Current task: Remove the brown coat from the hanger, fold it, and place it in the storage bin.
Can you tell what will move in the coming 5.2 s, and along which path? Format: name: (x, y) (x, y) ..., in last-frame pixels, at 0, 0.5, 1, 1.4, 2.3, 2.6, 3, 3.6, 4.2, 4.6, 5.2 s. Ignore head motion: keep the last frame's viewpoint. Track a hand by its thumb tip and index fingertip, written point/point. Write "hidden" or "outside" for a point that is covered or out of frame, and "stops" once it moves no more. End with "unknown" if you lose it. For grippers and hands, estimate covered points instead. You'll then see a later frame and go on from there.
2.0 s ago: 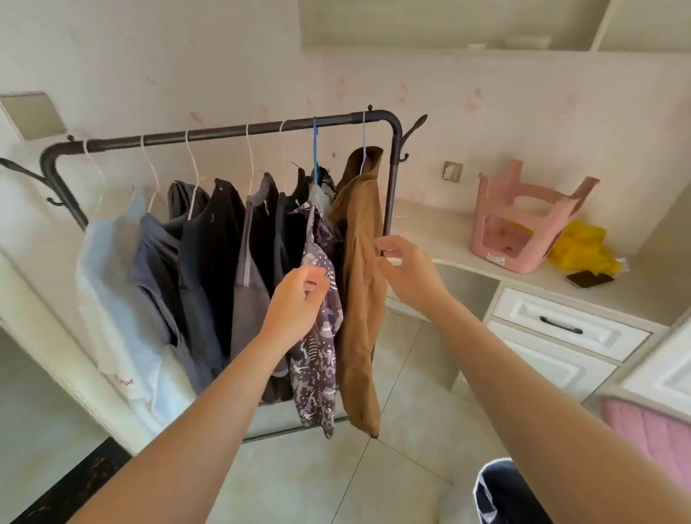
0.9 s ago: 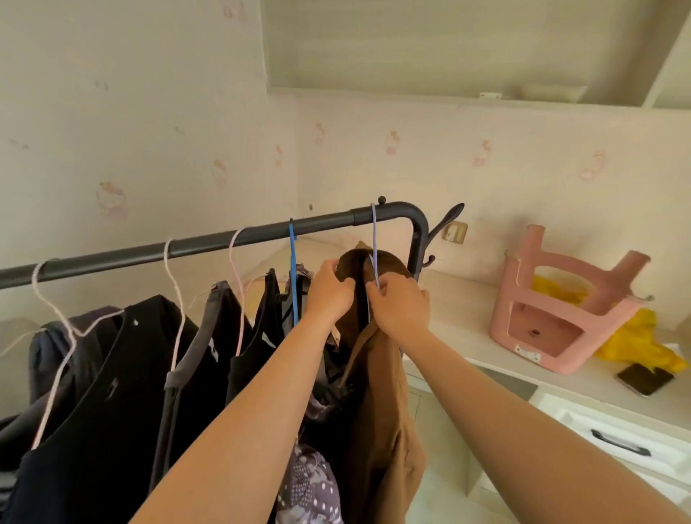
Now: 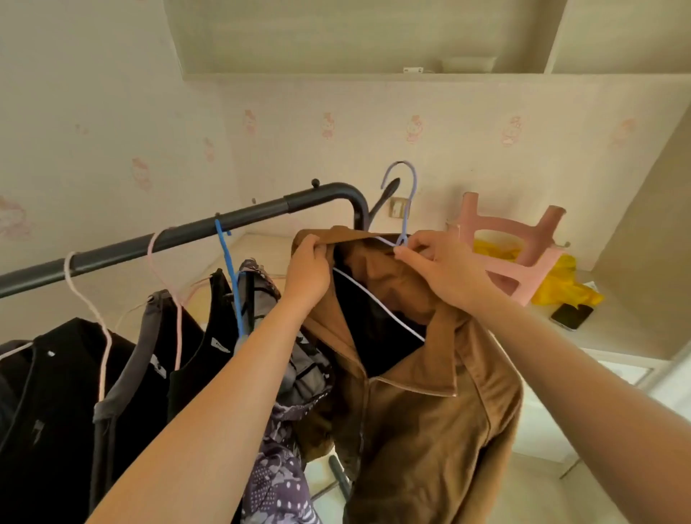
brown zip-up coat: (410, 411) (465, 485) (483, 510) (493, 513) (451, 480) (407, 461) (355, 435) (348, 433) (436, 523) outside hidden
lavender wire hanger: (389, 276) (503, 369) (536, 420) (539, 414) (493, 341) (427, 303) (356, 274) (337, 288) (334, 287) hidden hidden
left hand: (319, 238)/(331, 246) (426, 301)/(443, 304) (421, 333)/(430, 338) (407, 325)/(409, 324) (375, 297)/(364, 312) (380, 317)/(377, 329) (334, 327)/(325, 340) (327, 323)/(313, 335) (468, 423)/(449, 428) outside unknown
right hand: (397, 245)/(404, 265) (499, 330)/(501, 348) (544, 398)/(534, 416) (545, 396)/(532, 413) (514, 317)/(508, 341) (429, 273)/(421, 285) (351, 223)/(355, 238) (334, 248)/(337, 258) (545, 460)/(527, 418) outside unknown

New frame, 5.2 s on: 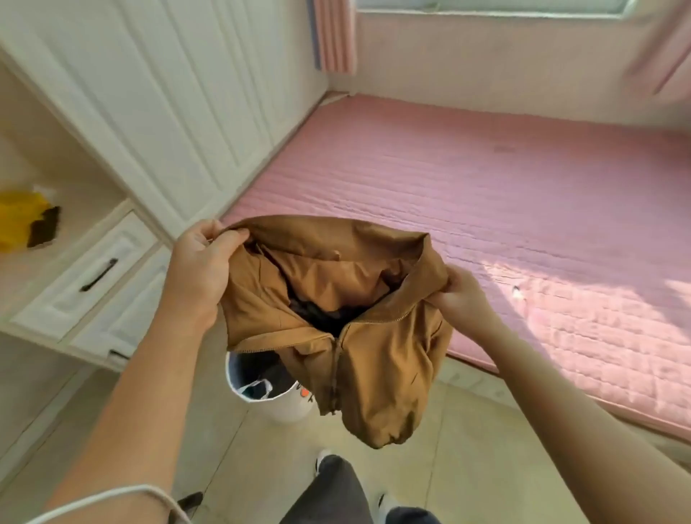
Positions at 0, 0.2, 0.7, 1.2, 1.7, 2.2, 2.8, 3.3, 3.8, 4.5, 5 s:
brown zip-up coat: (351, 335) (413, 289) (449, 196) (471, 223) (462, 257) (462, 266) (459, 265) (456, 264) (453, 268) (437, 254) (413, 240)
left hand: (246, 227)/(233, 243) (332, 185)/(322, 200) (424, 93)/(419, 103) (466, 149)/(466, 148) (435, 311)/(439, 280) (409, 307)/(414, 287) (384, 307)/(390, 289) (359, 296)/(377, 283) (383, 294)/(381, 290) (361, 265)/(364, 262) (308, 241)/(313, 231)
right hand: (422, 294)/(415, 288) (482, 263)/(474, 254) (527, 162)/(522, 161) (513, 177)/(527, 168) (451, 312)/(465, 293) (479, 343)/(470, 311) (531, 359)/(524, 344) (527, 338)/(527, 327) (520, 345)/(511, 333) (403, 260)/(403, 247) (366, 239)/(368, 238)

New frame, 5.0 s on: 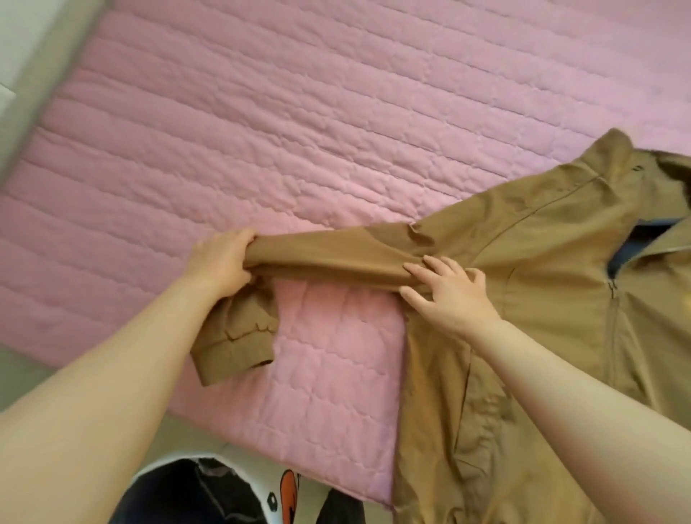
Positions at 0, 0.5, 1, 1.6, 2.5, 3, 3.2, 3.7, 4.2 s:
brown zip-up coat: (561, 335) (505, 327) (483, 285) (511, 280) (683, 392) (649, 386) (652, 383) (635, 363) (674, 354)
left hand: (243, 276)/(257, 239) (178, 276)/(191, 260) (138, 244)/(100, 250) (289, 237)/(274, 220) (554, 344)/(550, 279) (518, 300)/(534, 271) (525, 266)/(573, 228) (479, 224)/(513, 212) (564, 223)/(587, 217)
right hand: (406, 287)/(407, 269) (369, 225)/(378, 220) (326, 266)/(332, 226) (259, 267)/(285, 196) outside outside outside (608, 297)/(604, 294) outside

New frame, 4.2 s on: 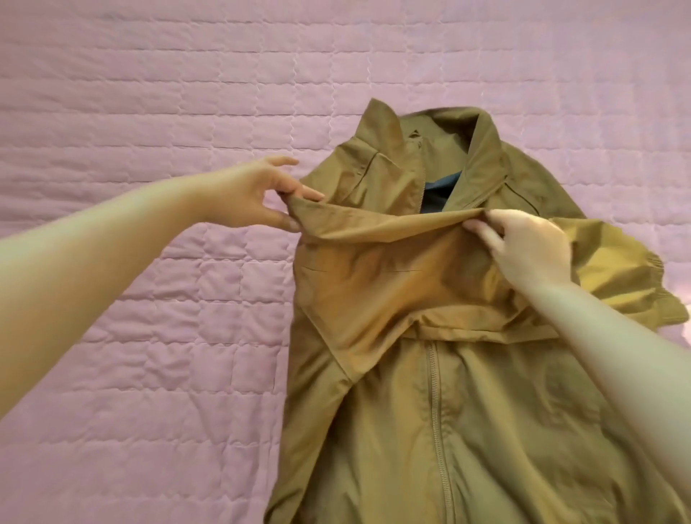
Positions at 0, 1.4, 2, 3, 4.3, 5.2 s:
brown zip-up coat: (453, 330) (471, 345) (489, 348) (523, 365) (488, 388) (499, 430)
left hand: (300, 229)/(318, 216) (426, 332)/(445, 282) (525, 328)/(549, 270) (439, 357)/(408, 316) outside/(318, 493) outside/(390, 517)
right hand: (468, 218)/(488, 239) (520, 306)/(547, 259) outside (498, 306)/(527, 236) (377, 490)/(376, 431) outside

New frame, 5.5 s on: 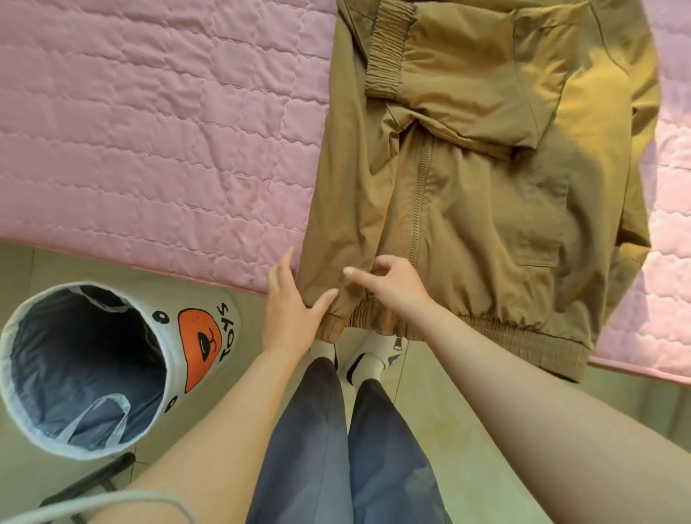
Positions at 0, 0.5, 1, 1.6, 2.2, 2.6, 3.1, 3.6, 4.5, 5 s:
brown zip-up coat: (480, 167) (480, 165) (477, 147) (480, 133) (545, 125) (585, 91) (561, 97) (575, 114) (601, 100) (600, 83)
left hand: (336, 288)/(299, 254) (343, 283)/(303, 260) (362, 323)/(355, 270) (499, 225)/(520, 204) (608, 182)/(634, 133) (605, 180)/(614, 127) (658, 82)/(680, 74) (642, 66)/(650, 53) outside (668, 110)/(647, 81)
right hand: (344, 268)/(355, 271) (387, 262)/(402, 227) (380, 276)/(380, 234) (622, 235)/(650, 195) outside outside outside outside outside outside

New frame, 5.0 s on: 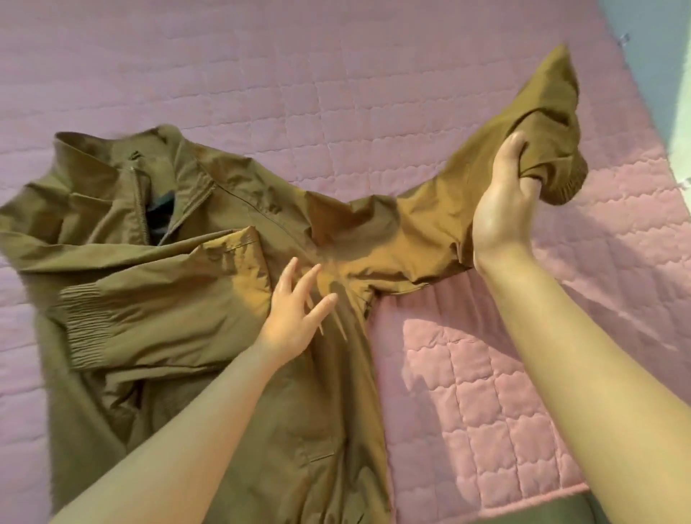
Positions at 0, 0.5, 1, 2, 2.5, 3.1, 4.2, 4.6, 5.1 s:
brown zip-up coat: (216, 340) (129, 371) (136, 368) (167, 345) (150, 344) (135, 355) outside (124, 378) (164, 376)
left hand: (333, 295)/(319, 265) outside outside (100, 267)/(103, 249) (27, 262)/(36, 259) (38, 342)/(38, 307) outside (104, 357)/(89, 311) (131, 385)/(130, 341)
right hand: (520, 136)/(517, 132) outside (43, 363)/(47, 339) (246, 205)/(229, 209) (241, 200)/(215, 190) (80, 348)/(76, 307) outside (174, 304)/(224, 261) (210, 366)/(209, 321)

